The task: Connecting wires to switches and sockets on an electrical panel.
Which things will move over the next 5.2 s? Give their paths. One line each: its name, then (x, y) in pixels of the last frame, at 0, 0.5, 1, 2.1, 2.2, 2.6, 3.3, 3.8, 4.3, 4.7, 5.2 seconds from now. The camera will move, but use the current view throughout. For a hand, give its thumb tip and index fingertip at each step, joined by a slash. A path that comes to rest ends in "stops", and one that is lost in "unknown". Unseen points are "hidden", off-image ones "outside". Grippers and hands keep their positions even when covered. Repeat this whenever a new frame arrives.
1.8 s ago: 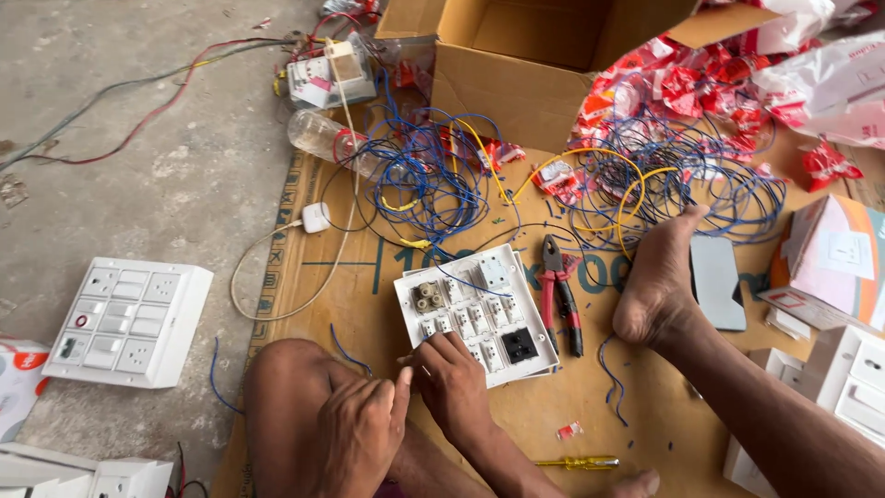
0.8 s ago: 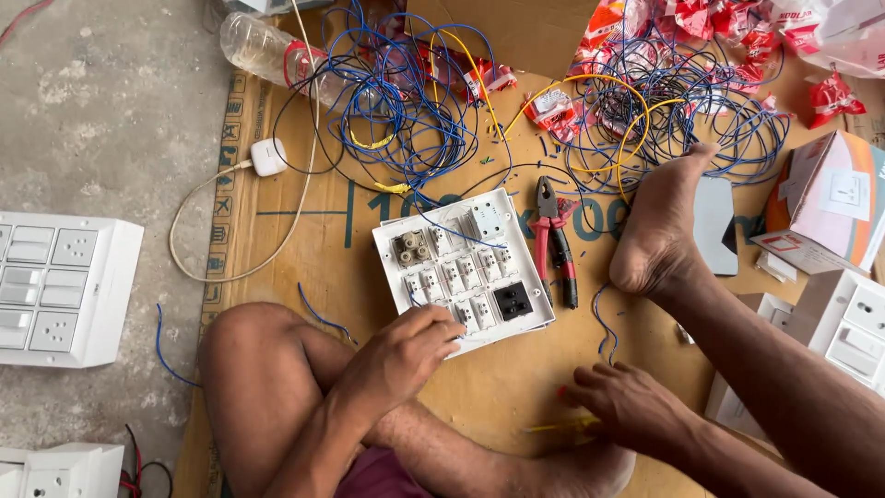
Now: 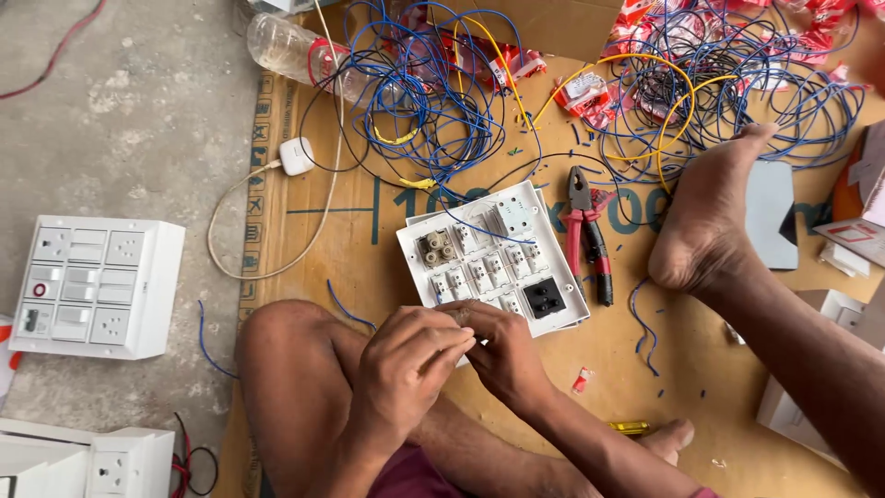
yellow tester screwdriver: (622, 429) (622, 429) (622, 429) (622, 429) (622, 429) (622, 429) (601, 446) (566, 315) (535, 308) (507, 321) (508, 307)
short blue wire with stripped end: (470, 339) (421, 328) (412, 317) (424, 314) (429, 319) (436, 313) (475, 344) (482, 347) stops
left hand: (465, 344)/(463, 334) (432, 330)/(414, 342) (423, 321)/(406, 339) (416, 330)/(422, 322) (422, 330)/(423, 326) (432, 333)/(430, 322) (470, 344)/(475, 331) (500, 339)/(501, 301) (502, 332)/(504, 303) stops
right hand: (456, 337)/(443, 322) (430, 332)/(422, 318) (423, 325)/(416, 310) (433, 329)/(435, 322) (434, 328)/(430, 319) (448, 336)/(439, 305) (631, 444)/(627, 436) (574, 329)/(573, 300) (537, 323)/(545, 301) (521, 339)/(497, 306) (539, 342)/(511, 319)

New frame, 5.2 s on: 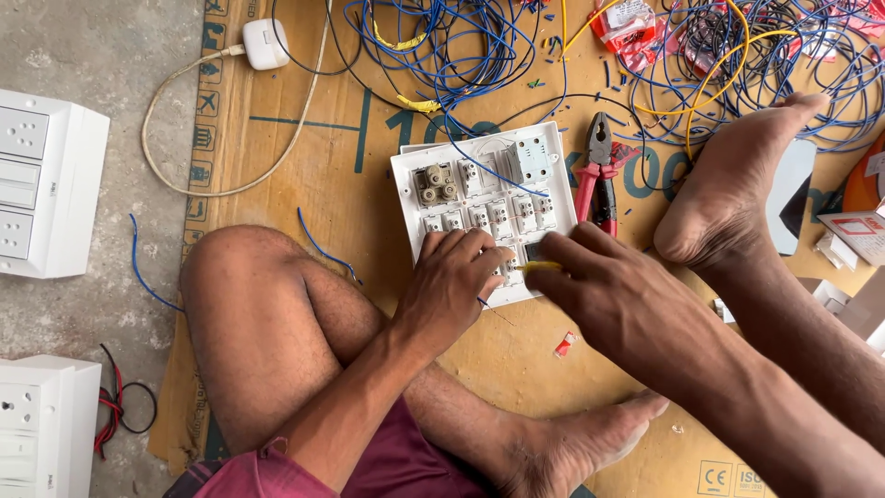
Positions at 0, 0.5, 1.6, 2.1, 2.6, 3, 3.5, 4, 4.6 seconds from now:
yellow tester screwdriver: (541, 267) (538, 274) (535, 275) (541, 268) (516, 279) (524, 281) (500, 276) (492, 285) (505, 263)
left hand: (501, 283)/(508, 252) (503, 281)/(511, 254) (503, 284)/(509, 257) (501, 283)/(509, 257) (495, 279)/(512, 254) (497, 280)/(509, 253) (490, 275)/(499, 267) (497, 278)/(496, 266) (497, 278)/(499, 253)
right hand: (557, 306)/(531, 277) (553, 313)/(529, 295) (565, 319)/(526, 291) (570, 301)/(527, 266) (546, 300)/(546, 270) (525, 289)/(557, 284) (524, 314)/(524, 301) (520, 317)/(492, 288) (502, 315)/(491, 247)

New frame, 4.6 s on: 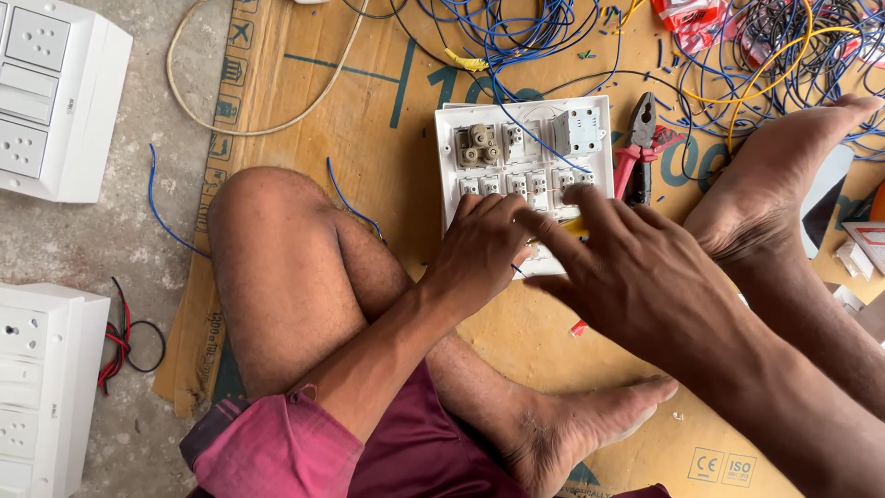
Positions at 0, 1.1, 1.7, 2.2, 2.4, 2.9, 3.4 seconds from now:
yellow tester screwdriver: (570, 228) (553, 251) (556, 242) (548, 246) (567, 246) (604, 236) outside
short blue wire with stripped end: (516, 268) (515, 268) (516, 267) (515, 266) (514, 266) (510, 267) (508, 212)
left hand: (527, 249)/(533, 224) (525, 246)/(539, 224) (526, 248)/(531, 225) (523, 247)/(539, 222) (522, 244)/(537, 224) (519, 257)/(544, 221) (492, 258)/(524, 250)
right hand: (540, 286)/(533, 214) (568, 301)/(530, 267) (545, 283)/(535, 221) (566, 272)/(573, 242) (573, 279)/(528, 232) (654, 278)/(604, 246) outside/(787, 126)

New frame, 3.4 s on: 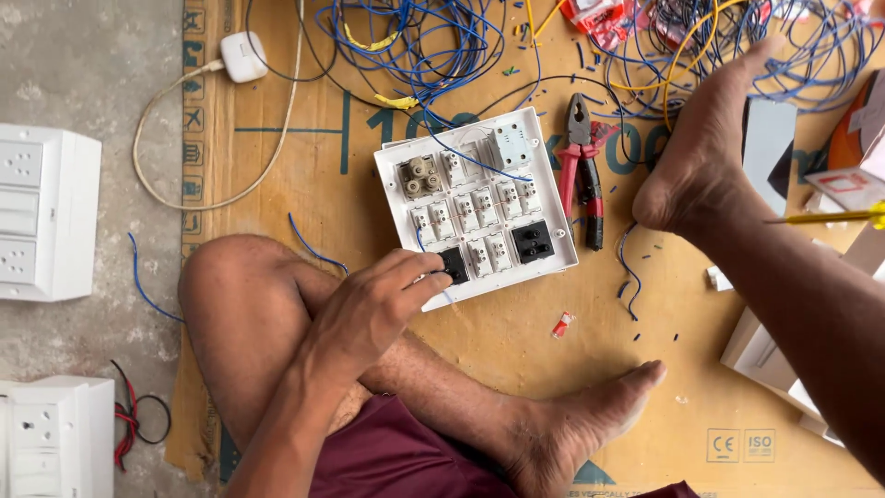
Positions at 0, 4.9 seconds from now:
left hand: (414, 291)/(442, 278) (464, 269)/(459, 264)

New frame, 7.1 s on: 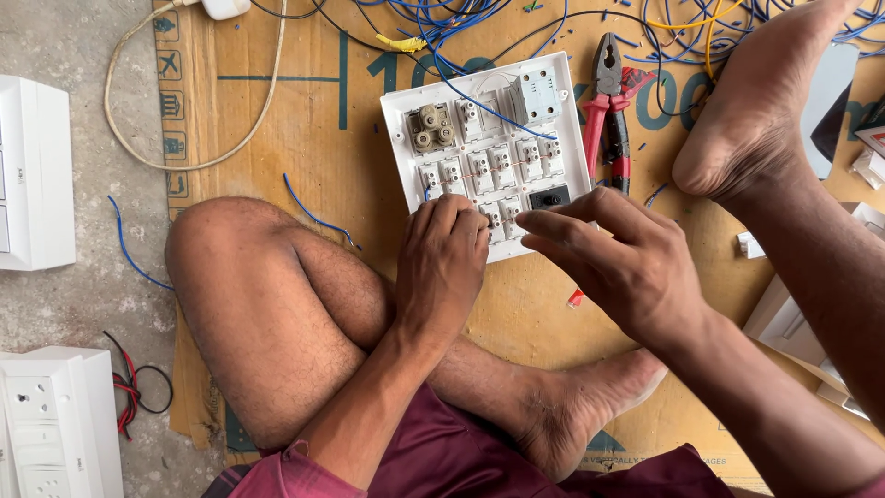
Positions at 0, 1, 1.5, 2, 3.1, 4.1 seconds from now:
right hand: (544, 254)/(522, 215) (530, 240)/(519, 200) (518, 247)/(508, 206) (523, 249)/(523, 215) (550, 258)/(510, 228) (522, 245)/(556, 222)

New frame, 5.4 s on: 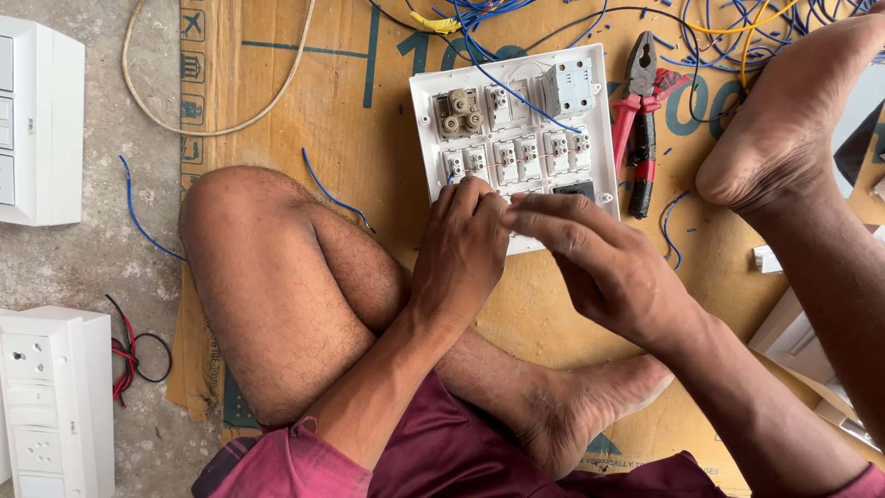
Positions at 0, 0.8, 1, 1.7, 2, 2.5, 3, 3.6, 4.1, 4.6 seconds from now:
yellow tester screwdriver: hidden (532, 241) (535, 226) (545, 223) (545, 222) (546, 223) (544, 232) (555, 216) (553, 227) (550, 237)
right hand: (548, 244)/(515, 217) (532, 251)/(522, 199) (528, 246)/(521, 201) (536, 239)/(538, 180) (537, 238)/(539, 179) (528, 234)/(536, 195) (533, 245)/(534, 197) (552, 238)/(543, 193) (531, 240)/(540, 208) (538, 242)/(548, 209)

